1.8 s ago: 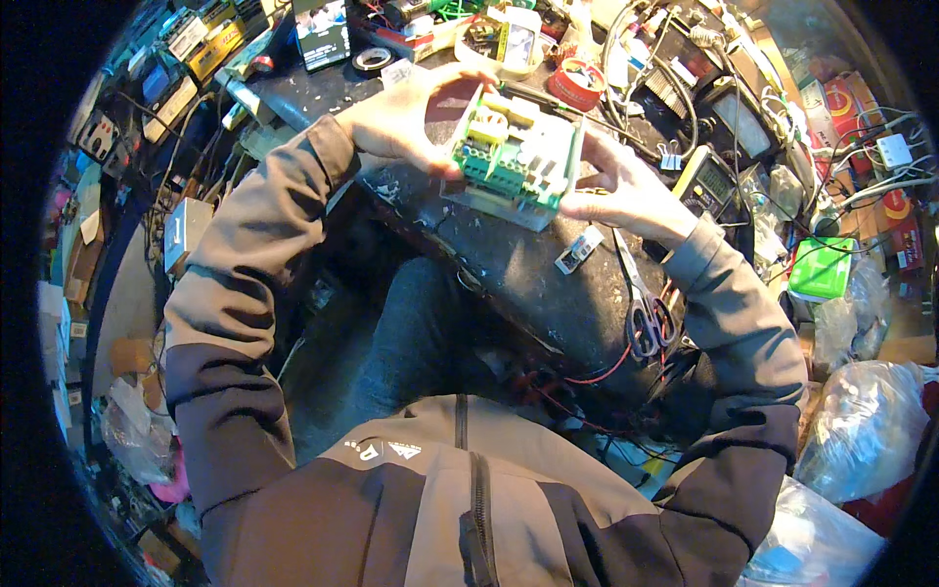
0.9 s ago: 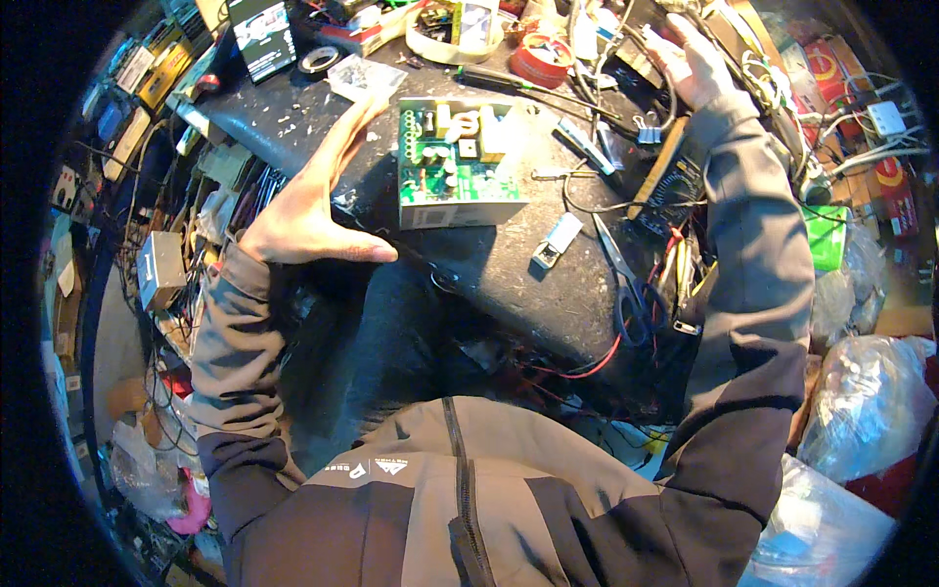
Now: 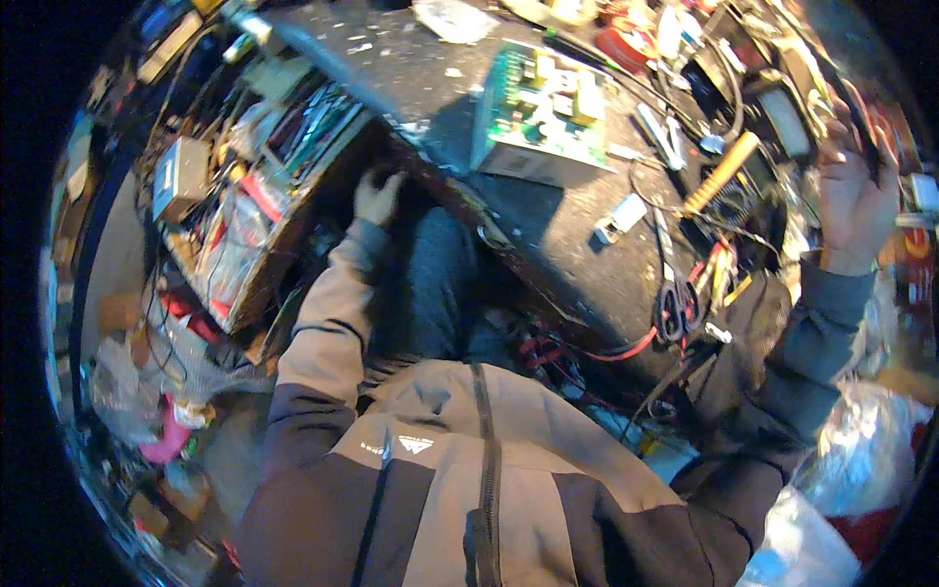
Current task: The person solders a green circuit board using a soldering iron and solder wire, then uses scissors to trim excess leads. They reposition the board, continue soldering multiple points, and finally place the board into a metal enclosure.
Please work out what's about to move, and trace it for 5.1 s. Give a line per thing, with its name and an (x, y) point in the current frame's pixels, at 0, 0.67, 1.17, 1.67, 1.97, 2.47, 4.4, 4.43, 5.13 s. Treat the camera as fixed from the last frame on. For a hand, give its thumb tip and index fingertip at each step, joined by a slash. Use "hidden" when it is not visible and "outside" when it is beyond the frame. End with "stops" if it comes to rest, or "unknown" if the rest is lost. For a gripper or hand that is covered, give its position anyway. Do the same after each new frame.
black-handled soldering iron: (857, 129) (718, 238) (711, 240) (790, 210) (817, 172) (731, 208) (709, 274) (704, 275) (684, 266)
thin solder wire: hidden (326, 271) (268, 287) (222, 273) (332, 267) (648, 267) (578, 132) (575, 132) (556, 129)
left hand: (399, 176)/(387, 166) (293, 382)/(291, 365) (181, 501)/(169, 449) (151, 519)/(112, 479) (355, 387)/(355, 367) (649, 305)/(643, 289) (547, 130)/(554, 124) (547, 130)/(553, 124) (535, 130)/(535, 126)
right hand: (878, 144)/(852, 106) (700, 230)/(696, 226) (698, 236)/(691, 226) (787, 195)/(770, 185) (850, 199)/(794, 159) (658, 278)/(700, 266) (698, 282)/(711, 267) (694, 282)/(707, 267) (669, 268)/(679, 252)

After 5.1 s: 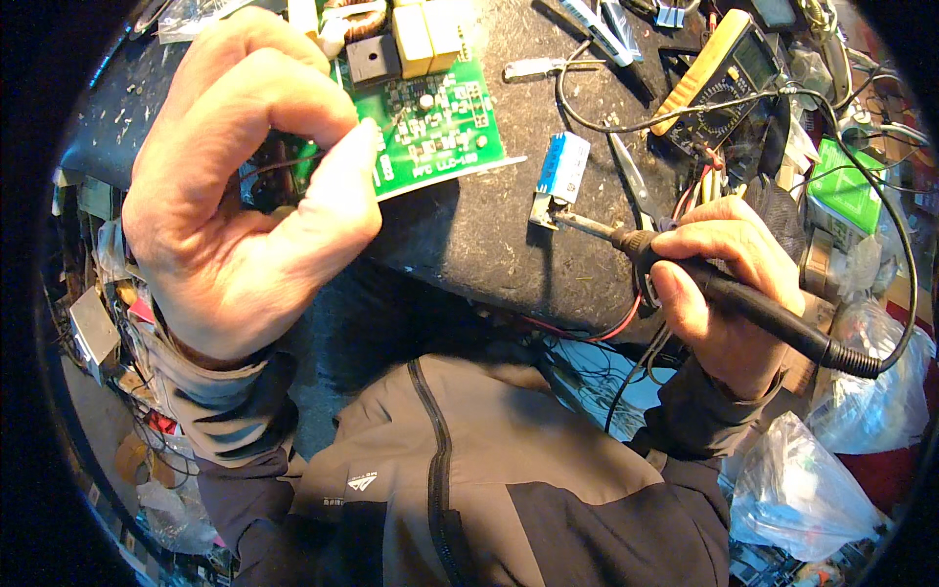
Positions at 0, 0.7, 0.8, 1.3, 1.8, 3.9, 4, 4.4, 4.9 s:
black-handled soldering iron: (678, 264) (694, 201) (687, 184) (653, 176) (650, 177) (636, 189) (635, 189) (634, 194) (632, 200)
thin solder wire: (376, 117) (422, 125) (415, 123) (411, 116) (409, 108) hidden hidden (417, 106) (421, 103)
left hand: (337, 141)/(325, 146) (372, 156)/(364, 141) (369, 155)/(362, 140) (366, 151)/(359, 128) (361, 151)/(350, 126) unknown
right hand: (653, 266)/(668, 242) (719, 251)/(718, 177) (710, 234)/(707, 161) (682, 223)/(684, 160) (662, 227)/(674, 162) (649, 245)/(678, 193) (644, 242)/(676, 192) (642, 242)/(676, 196) (636, 248)/(672, 200)

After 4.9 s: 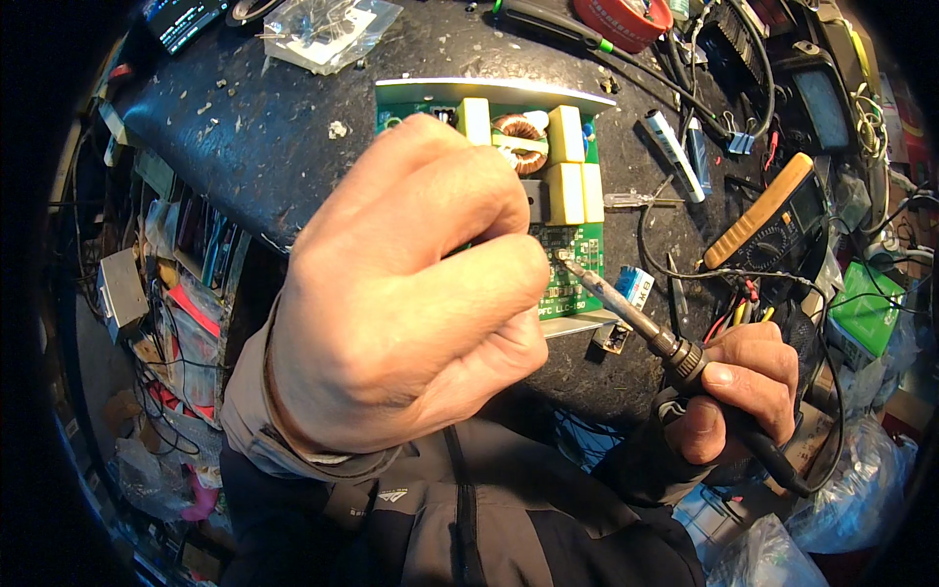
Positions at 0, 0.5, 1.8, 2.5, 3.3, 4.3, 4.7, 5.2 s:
green circuit board in metal chassis: (505, 203) (505, 203) (505, 203) (505, 203) (500, 233) (505, 244) stops
black-handled soldering iron: (687, 364) (688, 357) (715, 362) (709, 411) (729, 412) (686, 366) (685, 373) (687, 374)
thin solder wire: (556, 263) (585, 156) (558, 169) (569, 208) (536, 174) (552, 266) (551, 273) (550, 276)
left hand: (506, 295)/(506, 273) (512, 139)/(501, 120) (529, 161)/(524, 132) (543, 203)/(529, 190) (518, 144)/(504, 134) (505, 266)/(501, 246) (500, 271)/(494, 260) (499, 275)/(478, 263)
right hand: (680, 401)/(715, 370) (686, 400)/(721, 349) (742, 426)/(759, 375) (695, 414)/(708, 394) (726, 431)/(747, 402) (692, 409)/(716, 356) (690, 416)/(717, 364) (689, 422)/(719, 368)

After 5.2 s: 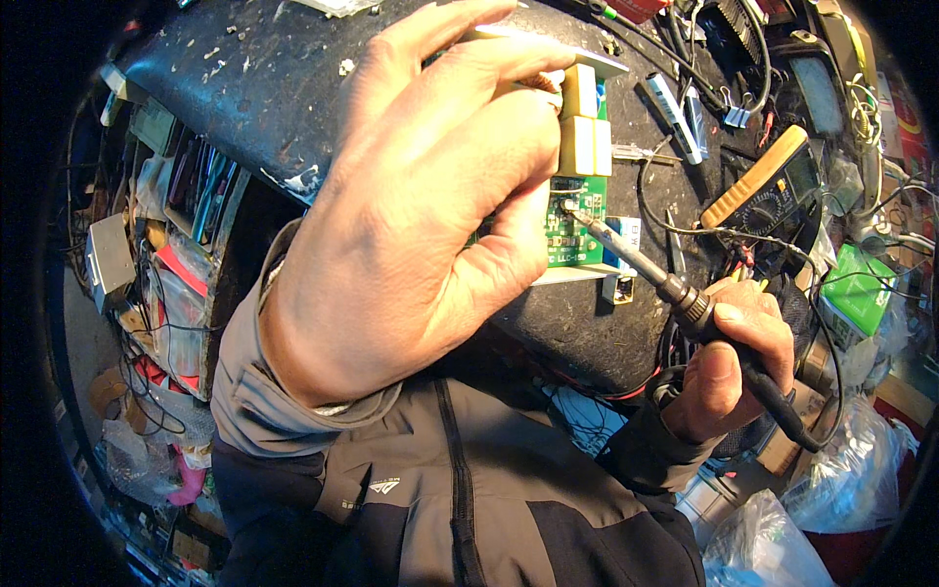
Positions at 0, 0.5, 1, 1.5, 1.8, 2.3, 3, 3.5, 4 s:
green circuit board in metal chassis: (516, 164) (520, 168) (520, 168) (521, 169) (520, 168) (509, 182) stops
black-handled soldering iron: (697, 311) (694, 316) (695, 317) (688, 323) (683, 328) (715, 326) (706, 314) (706, 313) (712, 305)
thin solder wire: (565, 192) (565, 196) (566, 197) (566, 199) (564, 201) (556, 243) (555, 250) (560, 248) (564, 242)
left hand: (514, 191)/(494, 176) (507, 198)/(507, 182) (507, 192)/(513, 179) (511, 195)/(512, 178) (514, 199)/(510, 185) (517, 246)/(507, 231) (514, 260)/(490, 249) (526, 263)/(491, 249) (524, 255)/(500, 246)
right hand: (702, 361)/(727, 306) (699, 360)/(728, 309) (698, 361)/(728, 310) (681, 372)/(719, 326) (689, 375)/(723, 334) (722, 380)/(745, 323) (713, 358)/(733, 317) (706, 353)/(729, 317) (722, 358)/(732, 307)

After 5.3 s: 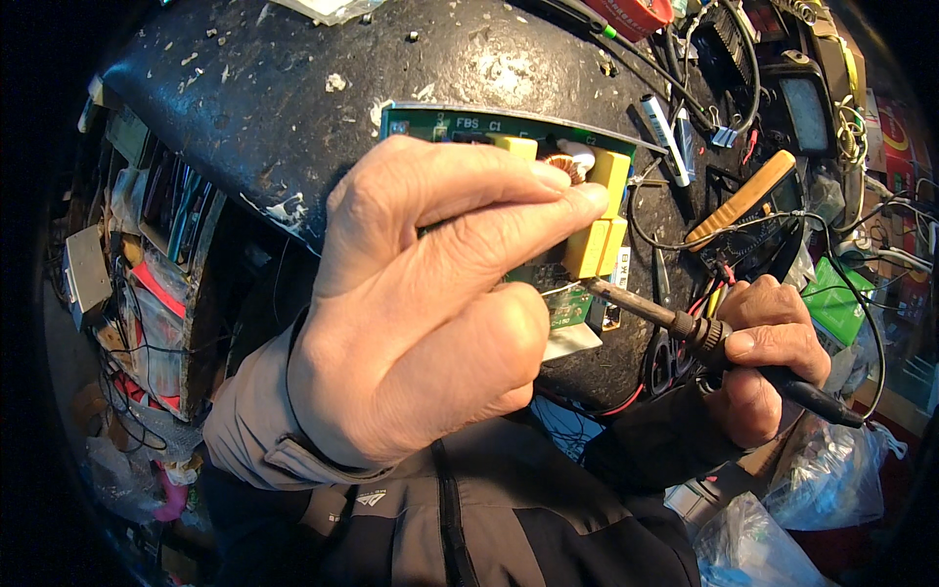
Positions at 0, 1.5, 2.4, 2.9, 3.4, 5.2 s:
green circuit board in metal chassis: (502, 223) (524, 246) (501, 233) (498, 228) (500, 226) (522, 223)
black-handled soldering iron: (712, 340) (698, 386) (744, 362) (711, 349) (707, 357) (739, 346)
thin solder wire: (558, 291) (530, 279) (539, 289) (540, 291) (549, 293) (606, 188)
left hand: (570, 353)/(493, 315) (467, 280)/(465, 295) (509, 302)/(484, 314) (558, 367)/(481, 313) (552, 350)/(487, 321) (532, 186)/(521, 171)
right hand: (726, 396)/(732, 342) (686, 400)/(693, 373) (796, 406)/(778, 349) (751, 389)/(743, 343) (732, 409)/(740, 351) (777, 404)/(765, 343)

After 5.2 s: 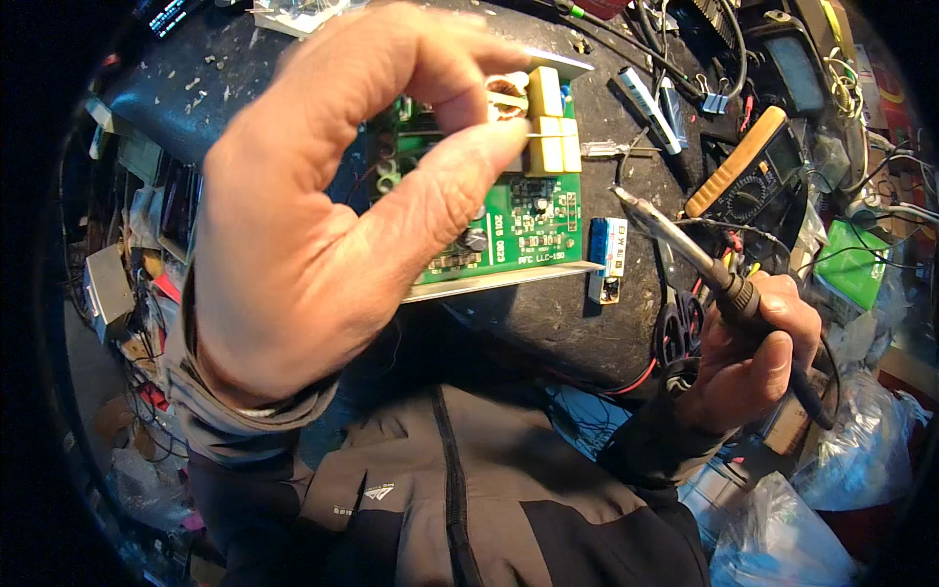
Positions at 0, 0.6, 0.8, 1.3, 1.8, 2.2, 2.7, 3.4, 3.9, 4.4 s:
black-handled soldering iron: (738, 299) (695, 298) (689, 296) (683, 293) (681, 305) stops
right hand: (785, 358)/(767, 296) (707, 336)/(732, 293) (699, 336)/(725, 290) (694, 335)/(721, 282) (682, 360)/(719, 302) (677, 354)/(717, 296) (687, 366)/(711, 302) (673, 353)/(714, 298) stops

